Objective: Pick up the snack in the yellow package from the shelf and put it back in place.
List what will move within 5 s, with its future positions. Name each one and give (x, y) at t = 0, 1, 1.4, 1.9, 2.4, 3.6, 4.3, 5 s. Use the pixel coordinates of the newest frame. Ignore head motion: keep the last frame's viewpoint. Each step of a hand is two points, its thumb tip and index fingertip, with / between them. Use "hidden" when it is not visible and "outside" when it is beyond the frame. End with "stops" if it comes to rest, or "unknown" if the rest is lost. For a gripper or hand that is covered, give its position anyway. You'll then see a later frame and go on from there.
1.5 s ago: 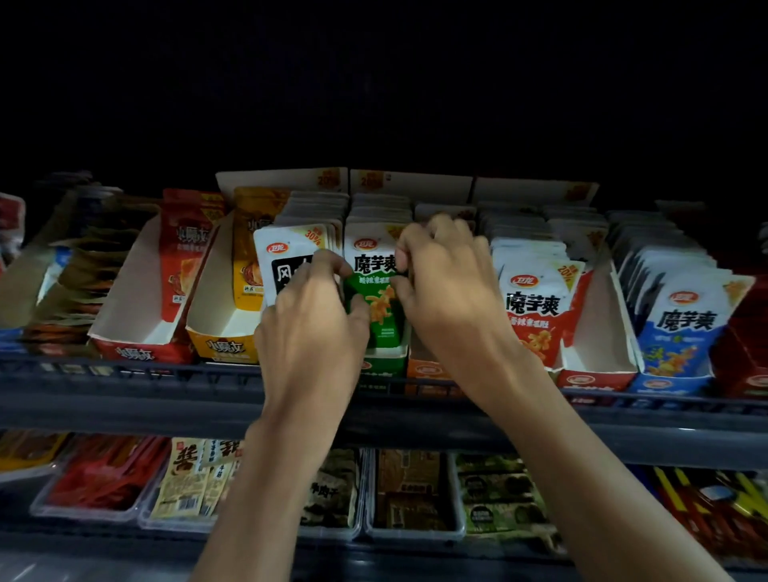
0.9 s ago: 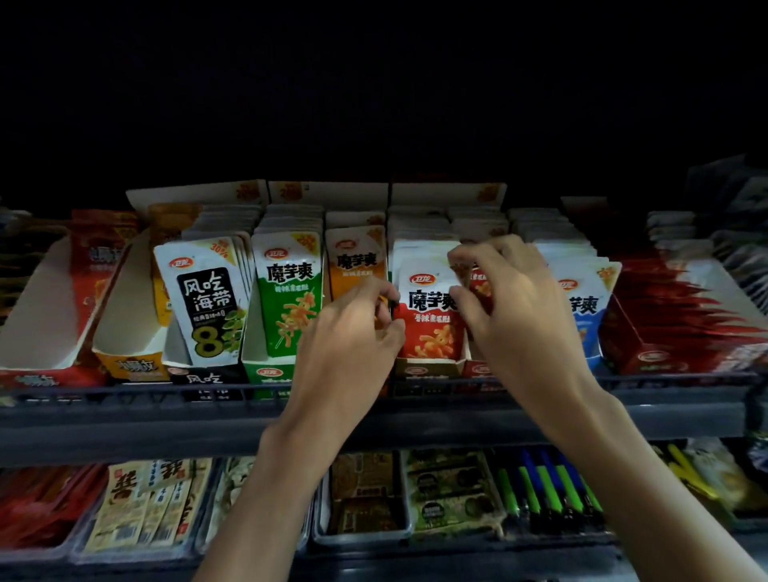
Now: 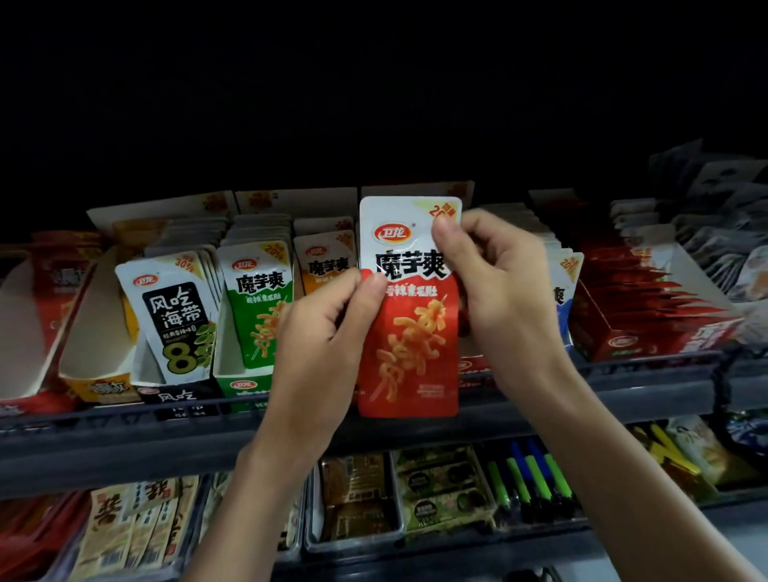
red and white konjac snack packet: (409, 306) (428, 307) (448, 292) (517, 228) (497, 241) (454, 285) (452, 273) (446, 275)
left hand: (385, 273)/(395, 317) (418, 302)/(431, 332) (435, 329)/(427, 346) (426, 342)/(420, 346) (433, 350)/(426, 336) (433, 361)/(454, 340) (434, 360)/(455, 342) (416, 347)/(433, 331)
right hand: (442, 220)/(427, 249) (460, 222)/(452, 268) (483, 219)/(476, 246) (549, 182)/(549, 184) (532, 195)/(533, 193) (485, 273)/(478, 227) (461, 325)/(450, 303) (465, 307)/(442, 300)

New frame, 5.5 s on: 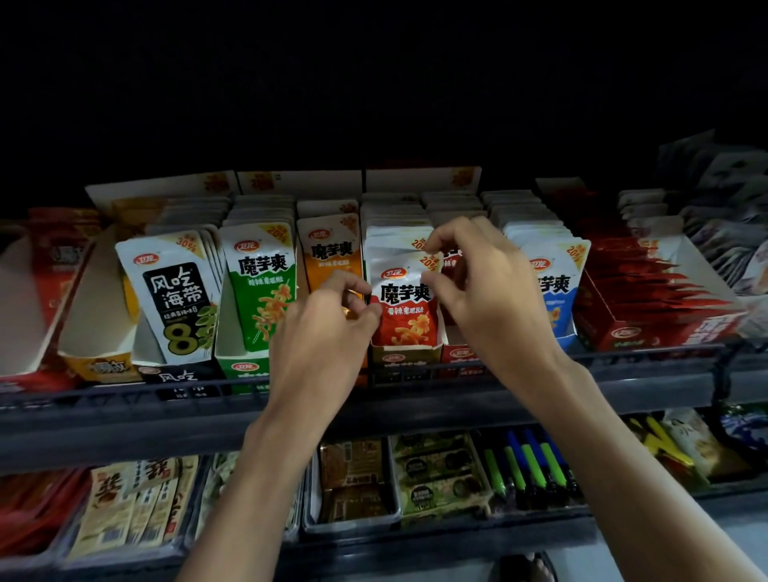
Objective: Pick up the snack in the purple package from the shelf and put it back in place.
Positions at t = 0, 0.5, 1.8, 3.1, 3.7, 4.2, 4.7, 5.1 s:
red and white konjac snack packet: (404, 301) (406, 305) (444, 294) (471, 252) (464, 245) (462, 247) (463, 240) (485, 245)
left hand: (376, 294)/(369, 284) (384, 297)/(374, 290) (430, 289)/(424, 320) (417, 295)/(416, 305) (407, 298)/(409, 305) (411, 306)/(415, 307) (374, 270)/(392, 295) (407, 282)/(421, 293)
right hand: (422, 268)/(430, 245) (424, 265)/(431, 237) (458, 212)/(448, 251) (526, 185)/(505, 217) (524, 183)/(501, 222) (526, 188)/(499, 222) (520, 186)/(495, 221) (530, 192)/(522, 226)

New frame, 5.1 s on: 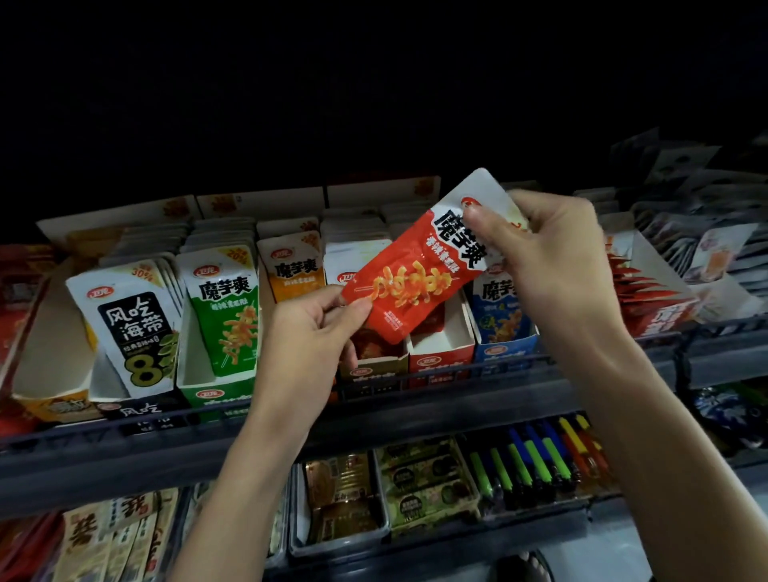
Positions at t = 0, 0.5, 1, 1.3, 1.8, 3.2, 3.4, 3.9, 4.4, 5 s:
red and white konjac snack packet: (430, 257) (451, 251) (420, 287) (416, 287) (410, 277) (407, 272) stops
red and white konjac snack packet: (354, 297) (354, 297) (354, 297) (354, 297) (354, 297) (354, 297) (354, 297) (348, 317) (351, 298) (403, 275)
left hand: (364, 296)/(378, 306) (413, 336)/(415, 325) (417, 347)/(420, 337) (417, 348)/(419, 336) (418, 347)/(421, 334) (364, 304)/(372, 306) (347, 307)/(354, 316) (341, 303)/(336, 304) (356, 305)/(344, 305) (390, 306)/(372, 342)
right hand: (471, 203)/(468, 236) (471, 207)/(463, 206) (439, 263)/(423, 248) (450, 262)/(430, 254) (435, 268)/(425, 223) (421, 278)/(405, 262) (386, 274)/(379, 239) (374, 279)/(383, 283) (395, 238)/(396, 252) (437, 206)/(429, 228)

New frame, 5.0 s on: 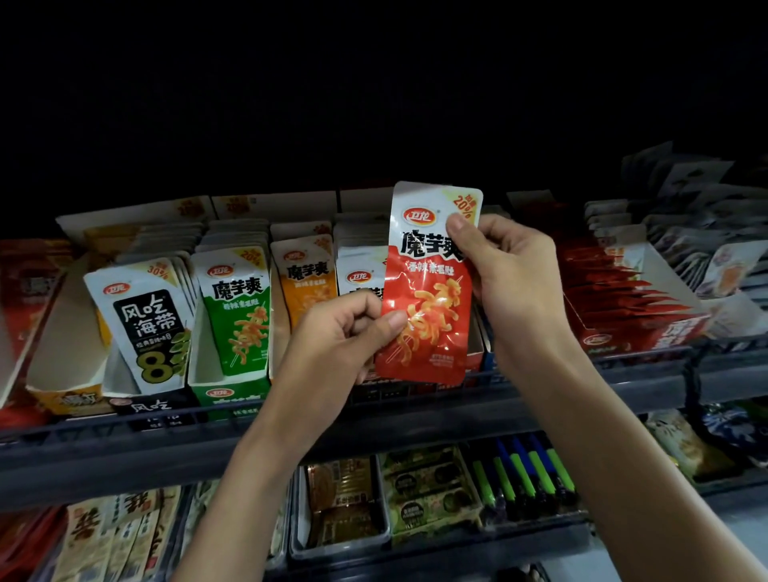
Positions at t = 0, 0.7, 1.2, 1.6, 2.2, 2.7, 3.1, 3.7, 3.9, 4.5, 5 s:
red and white konjac snack packet: (430, 283) (449, 260) (468, 248) (436, 291) (424, 286) (432, 283) (420, 282) stops
red and white konjac snack packet: (362, 292) (362, 292) (362, 292) (362, 292) (362, 292) (362, 292) (362, 292) (362, 292) (362, 292) (365, 310) (424, 286)
left hand: (404, 312)/(386, 347) (415, 301)/(414, 300) (434, 353)/(438, 341) (422, 353)/(433, 345) (427, 358)/(434, 346) (424, 358)/(439, 349) (419, 358)/(437, 350) (362, 301)/(375, 307) (342, 293)/(354, 306) (359, 305)/(345, 286) (410, 322)/(417, 345)
right hand: (453, 214)/(444, 235) (455, 214)/(492, 156) (490, 213)/(497, 203) (449, 256)/(447, 252) (449, 290)/(437, 235) (430, 334)/(427, 320) (423, 334)/(417, 313) (419, 269)/(406, 243) (403, 275)/(395, 241) (395, 268)/(397, 284) (465, 214)/(457, 249)

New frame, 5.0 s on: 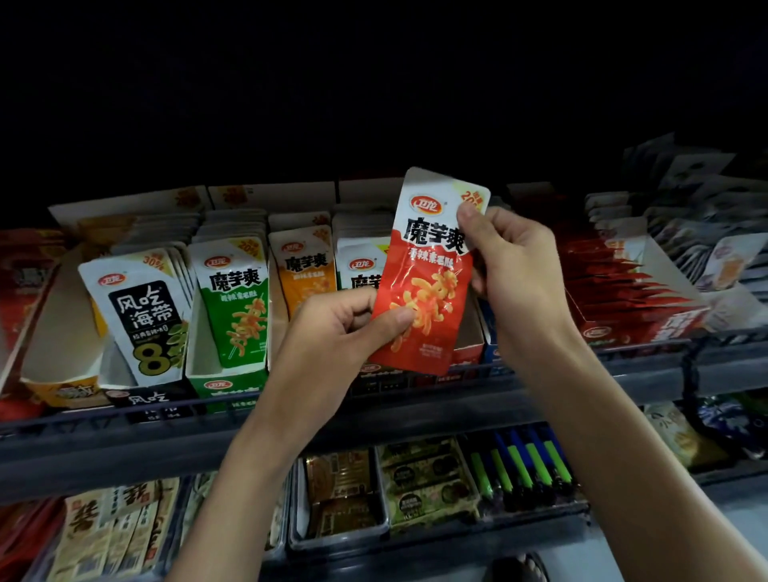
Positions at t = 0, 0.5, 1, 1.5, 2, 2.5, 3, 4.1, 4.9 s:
red and white konjac snack packet: (428, 272) (429, 267) (470, 232) (444, 272) (432, 294) (421, 285) (431, 277) (427, 287) (427, 287)
green and white konjac snack packet: (359, 282) (359, 282) (359, 282) (359, 282) (359, 282) (359, 282) (359, 282) (359, 282) (369, 306)
left hand: (410, 313)/(417, 336) (406, 308)/(413, 320) (397, 307)/(400, 325) (388, 318)/(386, 326) (381, 326)/(379, 322) (386, 325)/(380, 322) (392, 331)/(394, 330) (387, 330)/(391, 331) (351, 308)/(353, 307)
right hand: (467, 203)/(459, 240) (462, 206)/(451, 222) (494, 194)/(495, 188) (458, 237)/(461, 242) (469, 273)/(450, 251) (447, 281)/(436, 229) (447, 320)/(434, 309) (440, 329)/(423, 324) (391, 275)/(393, 262)

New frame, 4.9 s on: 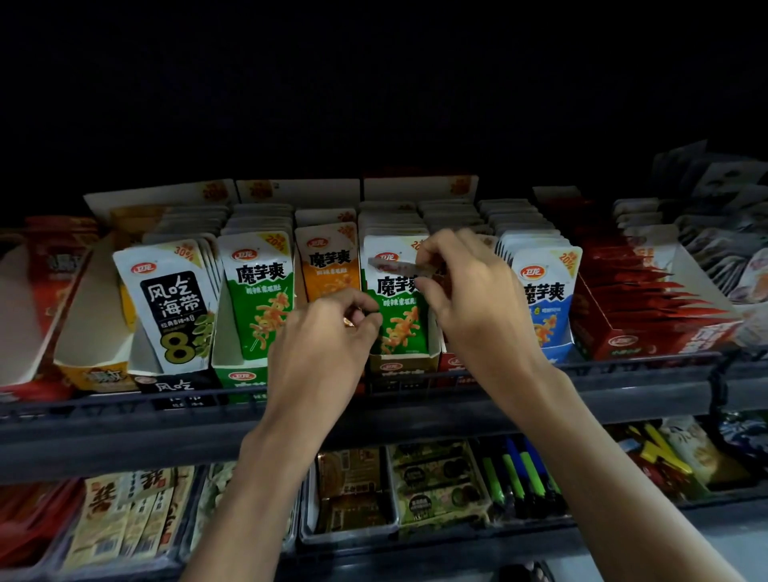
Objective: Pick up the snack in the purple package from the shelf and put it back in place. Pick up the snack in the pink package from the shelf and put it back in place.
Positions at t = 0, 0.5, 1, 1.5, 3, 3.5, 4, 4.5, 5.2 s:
green and white konjac snack packet: (398, 305) (424, 251) (439, 262) (362, 255) (256, 305) (249, 298) (258, 296) stops
left hand: (377, 306)/(379, 305) (390, 296)/(382, 283) (406, 307)/(387, 338) (326, 301)/(319, 324) (237, 328)/(244, 314) (249, 327)/(244, 319) (251, 304)/(248, 293) (358, 305)/(362, 297) (372, 306)/(361, 278)
right hand: (418, 275)/(421, 261) (461, 212)/(451, 218) (476, 213)/(464, 229) (389, 210)/(379, 219) (263, 270)/(269, 265) (269, 277)/(263, 247) (344, 232)/(341, 200) (411, 273)/(403, 235) (421, 243)/(423, 249)

